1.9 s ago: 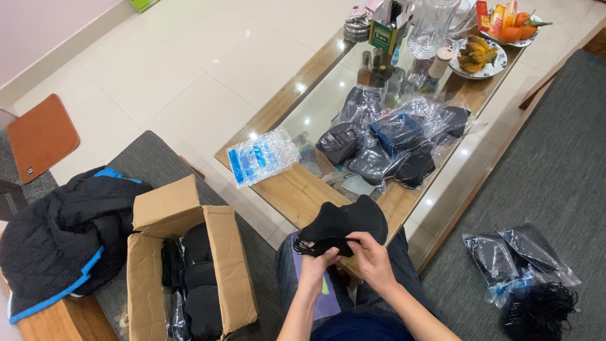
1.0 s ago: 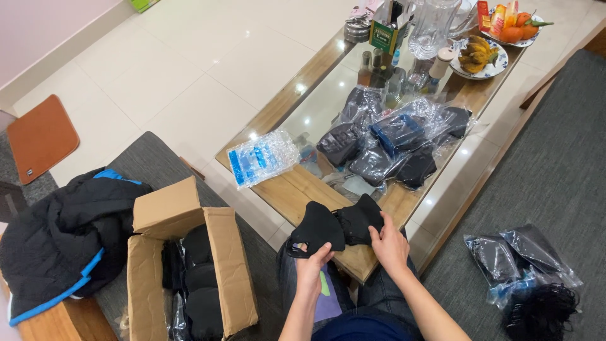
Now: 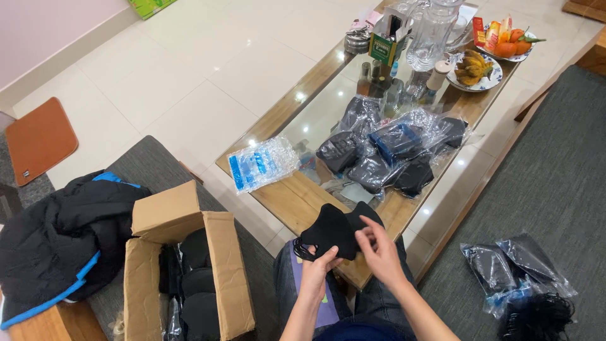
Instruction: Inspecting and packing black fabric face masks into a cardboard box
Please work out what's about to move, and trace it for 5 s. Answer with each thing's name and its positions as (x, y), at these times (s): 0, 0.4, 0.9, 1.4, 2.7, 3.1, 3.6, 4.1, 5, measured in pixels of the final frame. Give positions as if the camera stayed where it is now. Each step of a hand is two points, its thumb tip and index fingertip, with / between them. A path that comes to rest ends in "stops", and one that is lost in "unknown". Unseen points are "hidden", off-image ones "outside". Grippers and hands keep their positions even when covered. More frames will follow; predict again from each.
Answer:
black fabric face mask: hidden hidden hidden (335, 232) (360, 226) (362, 225) (369, 223) stops
left hand: (336, 248)/(328, 236) (341, 248)/(334, 237) (339, 250)/(334, 241) (340, 255)/(333, 246) (328, 250)/(318, 238) (333, 250)/(321, 236) (344, 254)/(336, 239) (344, 251)/(338, 238) (346, 253)/(340, 246)
right hand: (358, 234)/(359, 217) (350, 245)/(354, 219) (349, 248)/(351, 224) (348, 251)/(345, 243) (374, 236)/(378, 223) (373, 235)/(376, 224) (349, 245)/(355, 226) (355, 245)/(358, 223) (354, 246)/(354, 239)

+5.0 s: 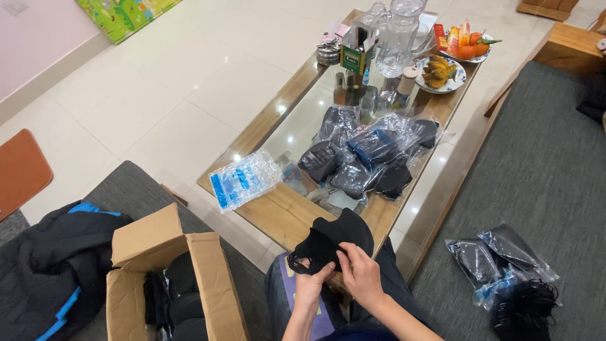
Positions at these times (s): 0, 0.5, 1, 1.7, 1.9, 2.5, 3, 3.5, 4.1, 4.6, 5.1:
stack of black face masks: (314, 250) (287, 248) (293, 246) (307, 244) (308, 244) (317, 244) (318, 246) (317, 244) (317, 245) (314, 247) (311, 250)
black fabric face mask: (327, 240) (332, 242) (343, 234) (345, 232) (345, 232) (352, 230) stops
left hand: (333, 262)/(328, 255) (301, 259)/(290, 252) (306, 260)/(292, 248) (317, 259)/(304, 247) (318, 259)/(307, 250) (326, 261)/(320, 249) (324, 258)/(320, 253) (325, 259)/(320, 253) (326, 259)/(321, 253) (324, 258)/(320, 257) (327, 263)/(324, 257)
right hand: (340, 254)/(340, 247) (346, 246)/(346, 243) (359, 238)/(362, 232) (359, 238)/(359, 224) (359, 239)/(359, 224) (333, 254)/(336, 232) (339, 252)/(338, 233) (334, 258)/(334, 236) (337, 256)/(338, 234) (332, 263)/(330, 259) (336, 259)/(331, 256)

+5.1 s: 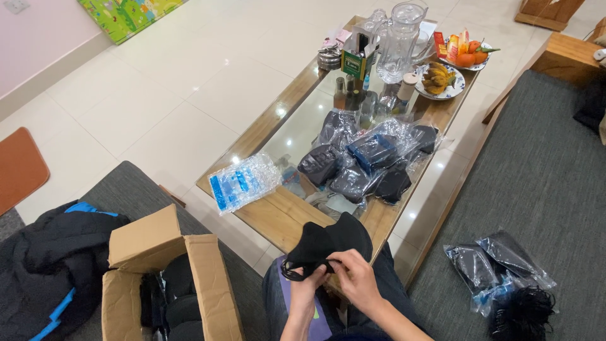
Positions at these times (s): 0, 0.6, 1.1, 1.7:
stack of black face masks: (309, 253) (285, 249) (304, 249) (312, 246)
black fabric face mask: (318, 244) (339, 236) (343, 236) (346, 235)
left hand: (325, 266)/(322, 260) (299, 260)/(284, 255) (315, 263)/(301, 251) (321, 260)/(312, 254)
right hand: (334, 262)/(329, 260) (355, 243)/(358, 236) (358, 246)/(362, 231) (357, 246)/(357, 230)

